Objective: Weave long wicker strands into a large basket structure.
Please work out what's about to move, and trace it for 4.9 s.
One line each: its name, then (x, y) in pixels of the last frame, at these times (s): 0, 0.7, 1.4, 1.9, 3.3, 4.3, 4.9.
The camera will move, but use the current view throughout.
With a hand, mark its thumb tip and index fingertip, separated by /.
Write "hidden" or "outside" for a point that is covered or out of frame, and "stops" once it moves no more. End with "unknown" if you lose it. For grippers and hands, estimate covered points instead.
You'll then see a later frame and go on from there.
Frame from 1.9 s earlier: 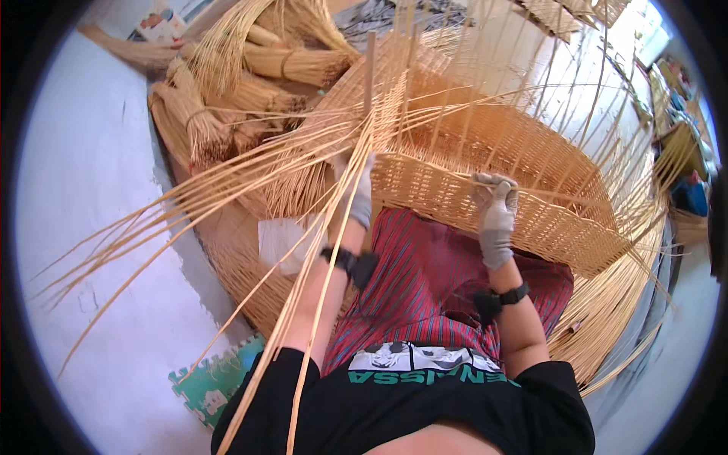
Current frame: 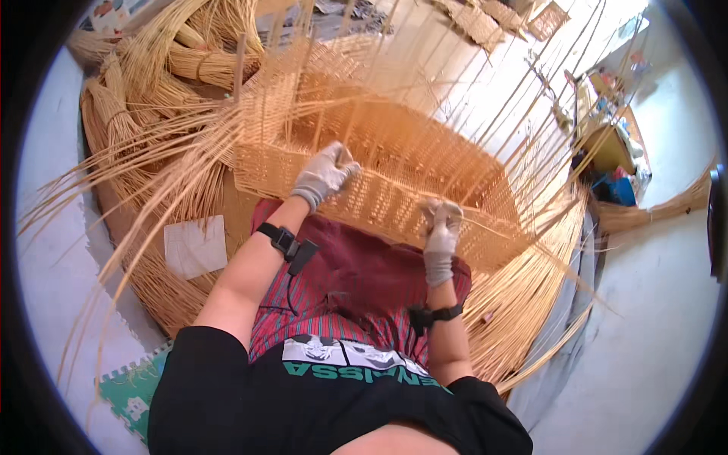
large woven wicker basket: (381, 168) (373, 171) (372, 169) (364, 163) (363, 163) (357, 166) (357, 166)
long thin wicker strand: (461, 216) (467, 214) (468, 212) (481, 215) (527, 249) hidden hidden
left hand: (357, 165)/(347, 162) (390, 176)/(382, 180) (418, 176)/(418, 161) (418, 185)/(417, 163) (483, 231)/(495, 216) outside (430, 407)/(434, 412)
right hand: (442, 200)/(446, 189) (458, 205)/(457, 199) (421, 214)/(433, 202) (490, 214)/(496, 209) (500, 225)/(498, 222) (396, 301)/(395, 292) (346, 269)/(342, 262)

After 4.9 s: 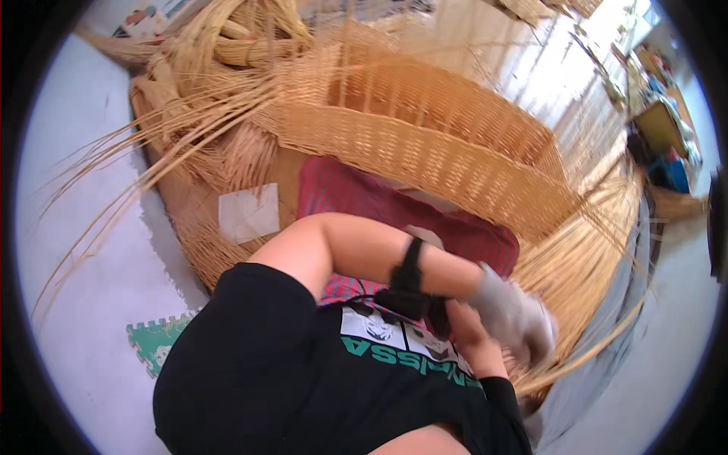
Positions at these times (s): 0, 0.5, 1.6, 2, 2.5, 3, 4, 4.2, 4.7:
large woven wicker basket: (421, 142) (421, 142) (428, 134) (429, 126) (430, 119) (419, 120) (395, 123) (393, 120) (402, 120)
long thin wicker strand: hidden hidden (330, 118) (419, 128) (379, 106) (423, 122) (470, 132) (466, 96) (525, 149)
left hand: (511, 372)/(513, 379) (291, 132)/(278, 109) (296, 137)/(289, 115) (316, 113)/(312, 99) (328, 102)/(320, 105) (321, 95)/(307, 93) (414, 144)/(433, 118) (415, 145)/(437, 119) (453, 155)/(481, 137)
right hand: (423, 237)/(419, 230) (299, 79)/(332, 65) (374, 110)/(365, 100) (395, 125)/(390, 124) (378, 86)/(379, 76) (401, 116)/(405, 115) (473, 117)/(482, 97) (480, 105)/(483, 86) (535, 153)/(551, 142)

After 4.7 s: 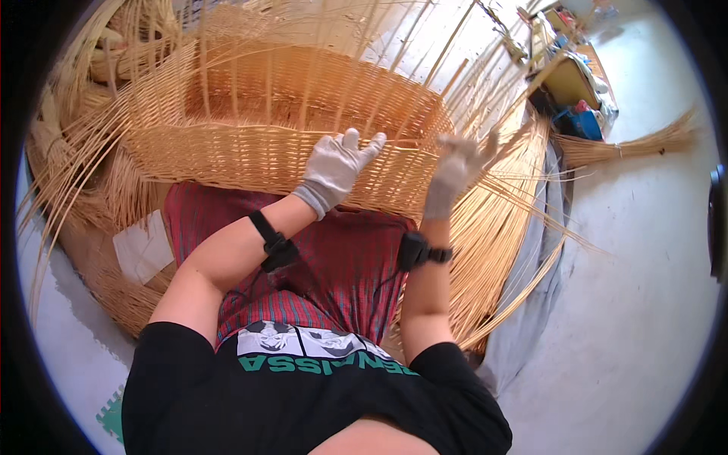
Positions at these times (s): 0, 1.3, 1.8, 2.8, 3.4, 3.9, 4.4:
large woven wicker basket: (290, 125) (296, 124) (223, 134) (244, 121) (266, 120) (281, 126) (286, 119)
long thin wicker strand: (432, 142) (507, 185) hidden hidden hidden hidden hidden
long thin wicker strand: hidden hidden (102, 256) (274, 119) (219, 66) (197, 87) (281, 125)
left hand: (352, 158)/(382, 134) (219, 176)/(223, 169) (112, 192)/(112, 177) (128, 162)/(131, 148) (163, 125)/(169, 123) (157, 135)/(157, 131) (211, 125)/(211, 116)
right hand: (444, 145)/(461, 132) (480, 169)/(492, 165) (124, 270)/(100, 266) (257, 126)/(257, 119) (212, 59)/(217, 38) (180, 115)/(191, 105) (263, 138)/(272, 121)

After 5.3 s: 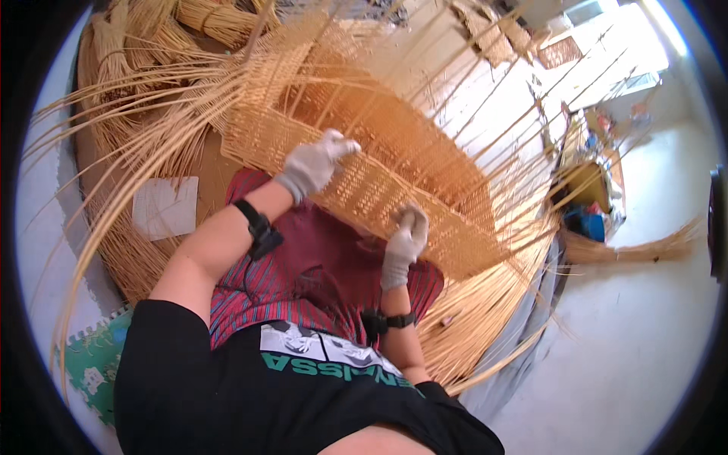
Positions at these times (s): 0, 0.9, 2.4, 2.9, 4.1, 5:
large woven wicker basket: (364, 165) (370, 169) (368, 168) (356, 158) (418, 177) (392, 174)
long thin wicker strand: (409, 199) (424, 197) (512, 231) (512, 269) hidden hidden
long thin wicker strand: hidden hidden hidden hidden (394, 145) (424, 186)
left hand: (334, 157)/(356, 142) (379, 167)/(375, 150) (460, 242)/(485, 227) (351, 190)/(356, 173) (322, 176)/(338, 134) (350, 176)/(374, 155)
right hand: (414, 196)/(409, 188) (432, 187)/(451, 181) (525, 232)/(540, 224) (481, 243)/(505, 240) (405, 141)/(418, 132) (449, 177)/(469, 167)

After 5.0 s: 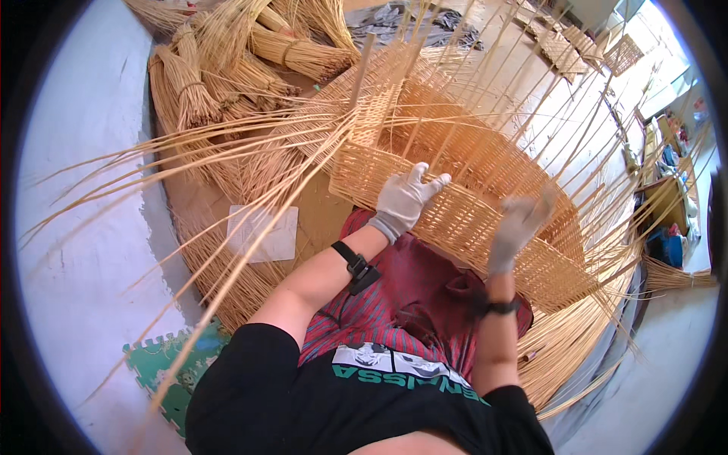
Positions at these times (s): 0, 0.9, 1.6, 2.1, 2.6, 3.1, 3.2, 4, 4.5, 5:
large woven wicker basket: (466, 193) (487, 202) (503, 213) (504, 213) (502, 211) (483, 202) (476, 198) (525, 222) stops
long thin wicker strand: (495, 202) (555, 239) (585, 245) (605, 254) (600, 310) (603, 317) (603, 318) hidden hidden hidden
long thin wicker strand: hidden hidden hidden hidden hidden hidden hidden (359, 275) (505, 213) (507, 207)
left hand: (425, 196)/(446, 173) (495, 226)/(521, 209) (543, 263)/(569, 249) (565, 276)/(586, 260) (576, 281)/(584, 268) (625, 255)/(621, 250) (624, 258)/(634, 236) (373, 221)/(381, 203) (372, 167)/(385, 151) (428, 184)/(406, 161)
right hand: (519, 192)/(538, 180) (564, 235)/(571, 221) (586, 242)/(593, 231) (609, 246)/(625, 234) (598, 279)/(604, 266) (586, 259)/(587, 268) (586, 261)/(588, 266) (366, 293)/(353, 271) (542, 211)/(527, 218) (524, 200)/(522, 198)

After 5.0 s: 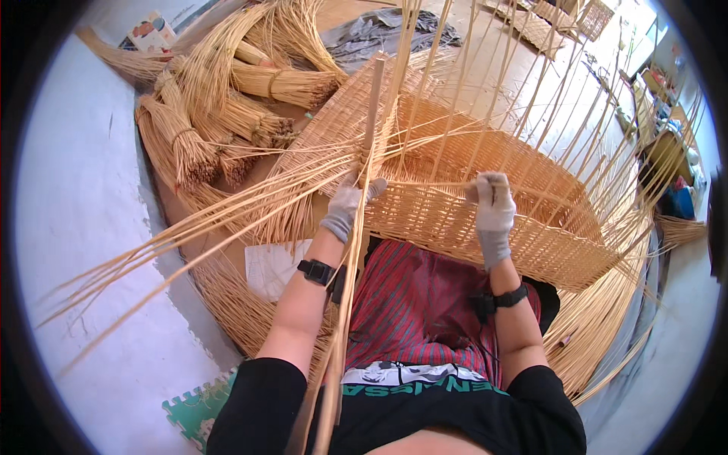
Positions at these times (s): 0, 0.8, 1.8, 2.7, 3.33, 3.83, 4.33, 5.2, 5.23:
large woven wicker basket: (483, 193) (471, 201) (481, 193) (491, 211) (476, 197) (469, 200) (469, 202) (487, 202) (485, 201)
long thin wicker strand: (466, 184) (453, 197) (503, 159) (532, 226) (527, 170) (514, 161) (553, 182) (610, 219) (608, 215)
left hand: (382, 178)/(366, 162) (379, 177)/(358, 160) (460, 219)/(480, 187) (454, 184)/(460, 172) (492, 202)/(485, 167) (489, 190)/(480, 175) (505, 228)/(529, 206) (570, 255)/(591, 230) (569, 253)/(589, 230)
right hand: (480, 173)/(477, 172) (480, 200)/(479, 189) (510, 156)/(519, 135) (479, 208)/(483, 191) (555, 151)/(544, 146) (530, 156)/(538, 138) (569, 188)/(570, 174) (614, 209)/(625, 190) (614, 211)/(628, 189)

